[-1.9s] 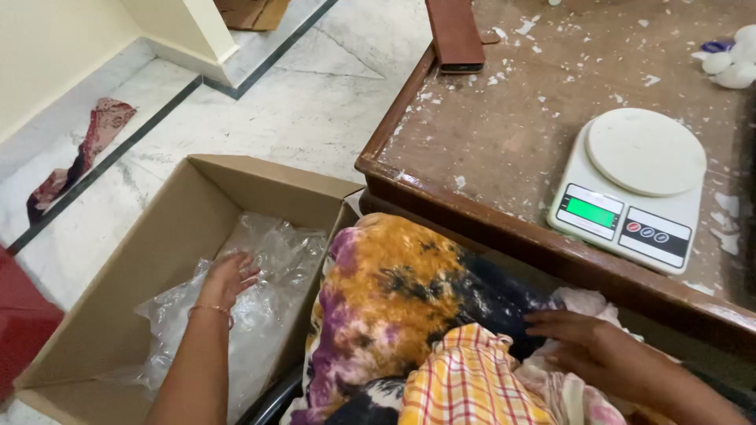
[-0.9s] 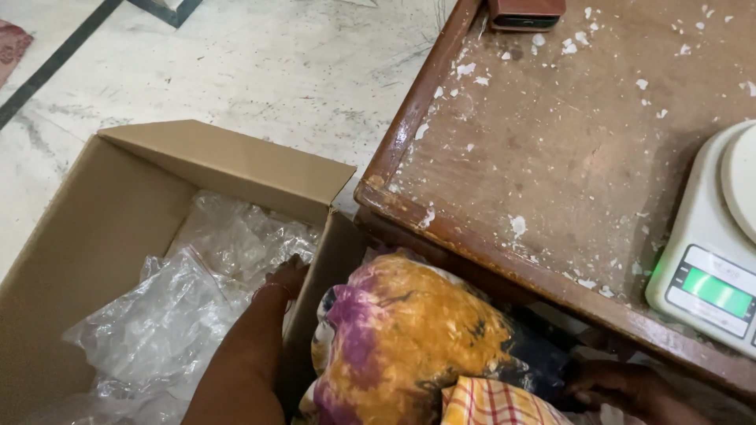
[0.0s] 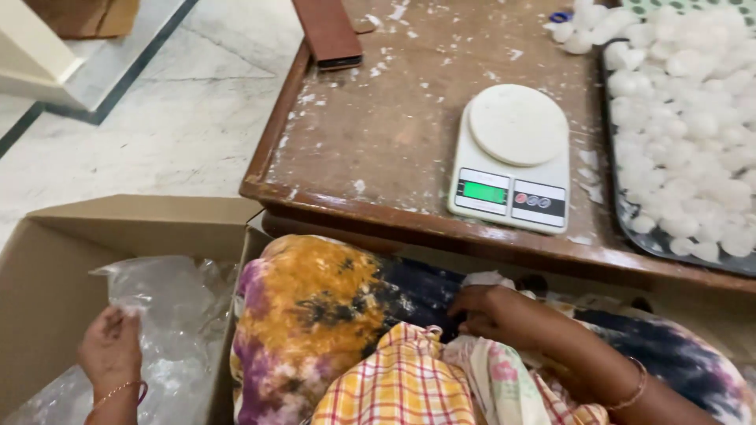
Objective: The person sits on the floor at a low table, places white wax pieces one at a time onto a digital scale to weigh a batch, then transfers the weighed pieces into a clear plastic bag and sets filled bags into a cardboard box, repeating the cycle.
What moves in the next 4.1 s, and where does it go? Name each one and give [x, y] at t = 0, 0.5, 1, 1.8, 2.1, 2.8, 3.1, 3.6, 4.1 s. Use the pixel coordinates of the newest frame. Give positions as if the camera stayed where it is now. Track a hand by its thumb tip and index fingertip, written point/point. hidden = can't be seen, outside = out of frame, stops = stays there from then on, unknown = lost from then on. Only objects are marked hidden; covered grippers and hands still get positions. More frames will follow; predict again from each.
small clear zip bag: hidden hidden hidden hidden hidden [425, 96] [513, 95] [481, 149] [469, 142]
larger crumpled clear plastic bag: [165, 313] hidden hidden [141, 300] [177, 292] stops
left hand: [138, 314]/[126, 312] [217, 383]/[230, 355] unknown
right hand: [462, 330]/[455, 315] [476, 330]/[462, 313] [467, 324]/[458, 313] [469, 317]/[451, 298] [469, 316]/[452, 295] [481, 211]/[462, 151] [539, 161]/[538, 150] [559, 156]/[559, 148] [503, 184]/[500, 168]

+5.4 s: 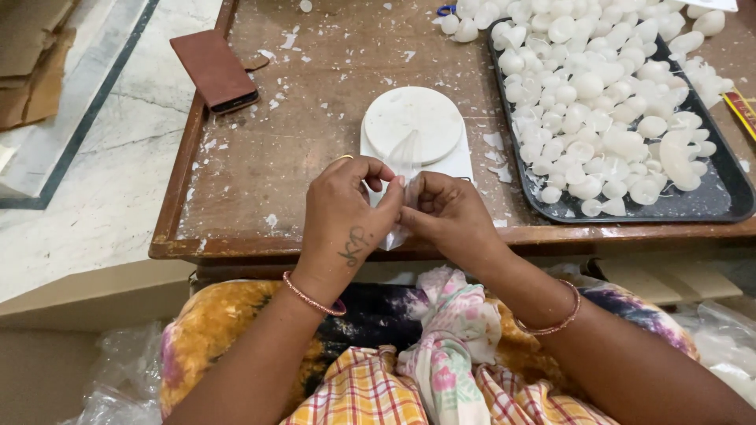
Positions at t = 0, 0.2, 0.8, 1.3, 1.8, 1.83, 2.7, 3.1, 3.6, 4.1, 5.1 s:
small clear zip bag: [402, 183] [396, 177] [399, 181] [390, 163] [322, 124] [313, 120] [298, 153] [300, 158] [294, 162] [292, 168] [280, 157]
white wax piece: hidden hidden hidden hidden hidden hidden hidden hidden [578, 53] [414, 102] [416, 101]
left hand: [401, 185]/[384, 183] [413, 188]/[381, 180] [404, 196]/[394, 182] [383, 181]/[370, 158] [303, 151]/[327, 134] [294, 148]/[319, 127] [310, 183]/[326, 175] [306, 176]/[321, 173] [314, 178]/[326, 169] [314, 180]/[327, 173] [314, 170]/[326, 156]
right hand: [398, 208]/[405, 210] [403, 201]/[394, 204] [403, 204]/[392, 202] [415, 189]/[407, 185] [493, 105]/[493, 98] [519, 89]/[521, 79] [416, 137]/[403, 104] [554, 69]/[550, 41] [576, 77]/[575, 47] [442, 111]/[418, 82] [601, 86]/[592, 77]

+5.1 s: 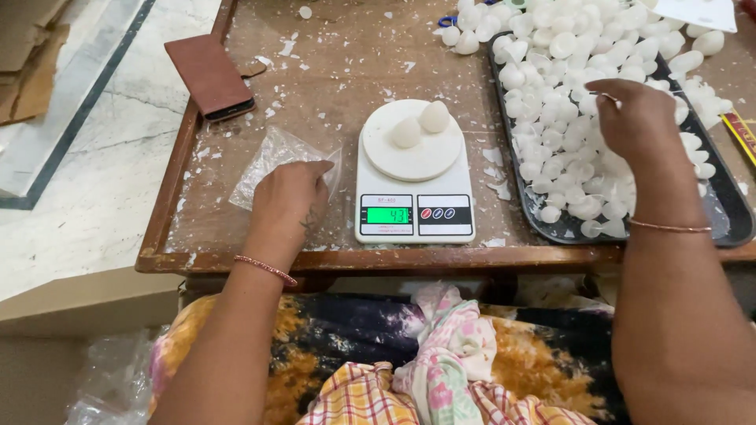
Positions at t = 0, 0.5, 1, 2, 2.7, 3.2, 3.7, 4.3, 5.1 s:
white wax piece: hidden [569, 98] [428, 146] stops
white wax piece: hidden hidden hidden hidden [493, 95] [451, 134] [445, 127] stops
right hand: [604, 101]/[595, 92] [553, 111]/[570, 91] [437, 148]/[445, 124] [571, 104]/[578, 108] [490, 111]/[497, 79] [455, 141]/[454, 116] [482, 122]/[484, 96] [586, 134]/[577, 121] [596, 141]/[594, 116]

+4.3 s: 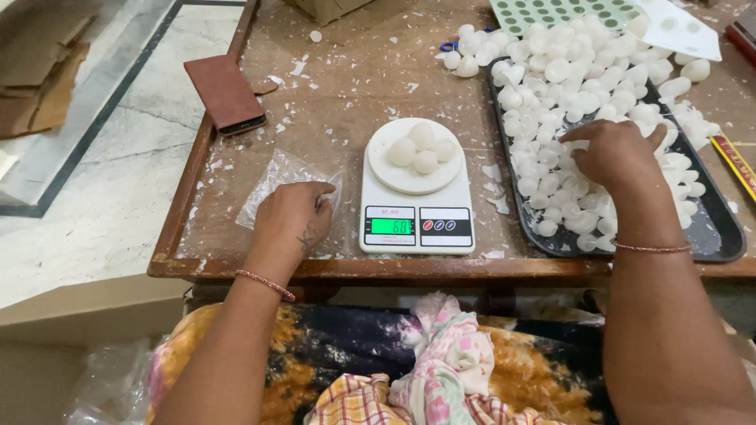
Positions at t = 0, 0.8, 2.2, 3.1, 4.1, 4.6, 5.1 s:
white wax piece: hidden [585, 153] [456, 134] [441, 159] stops
white wax piece: hidden hidden hidden hidden [587, 144] [572, 115] [414, 171]
right hand: [575, 158]/[566, 145] [583, 165]/[582, 142] [460, 140]/[461, 120] [566, 82]/[546, 73] [583, 157]/[586, 137] [575, 121]/[575, 98] [420, 180]/[413, 156]

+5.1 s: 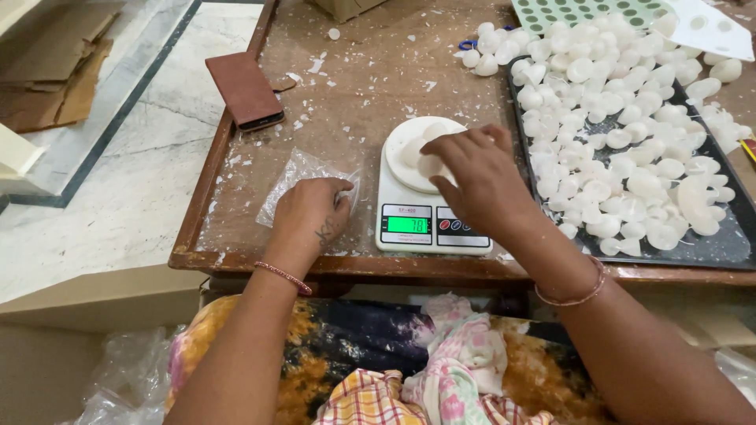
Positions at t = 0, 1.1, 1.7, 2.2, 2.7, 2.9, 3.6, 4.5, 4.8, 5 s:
white wax piece: [431, 165] [417, 172] stops
white wax piece: hidden hidden hidden hidden hidden hidden hidden [510, 153] [457, 186] [450, 182]
right hand: [438, 175]/[431, 150] [630, 120]/[635, 109] [647, 115]/[647, 111] [599, 142]/[602, 138] [578, 155]/[580, 144] [551, 193]/[545, 176] [684, 139]/[691, 135] [513, 169]/[520, 143] [461, 199]/[460, 173] [454, 196]/[459, 170]

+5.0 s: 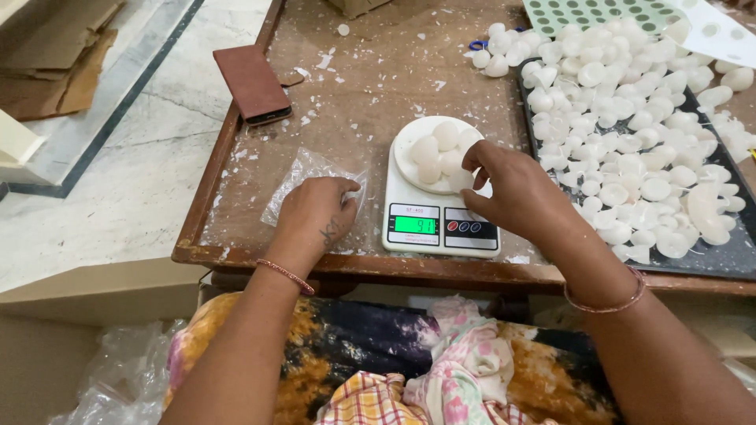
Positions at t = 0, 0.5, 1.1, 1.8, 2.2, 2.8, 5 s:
white and pink floral cloth: [467, 360] [467, 360] [467, 360] [467, 360] [467, 360] [608, 295] hidden
right hand: [466, 194]/[471, 169] [480, 169]/[487, 151] [554, 127]/[560, 119] [488, 170]/[501, 166] [415, 301]/[423, 282] [579, 402]/[533, 376] outside

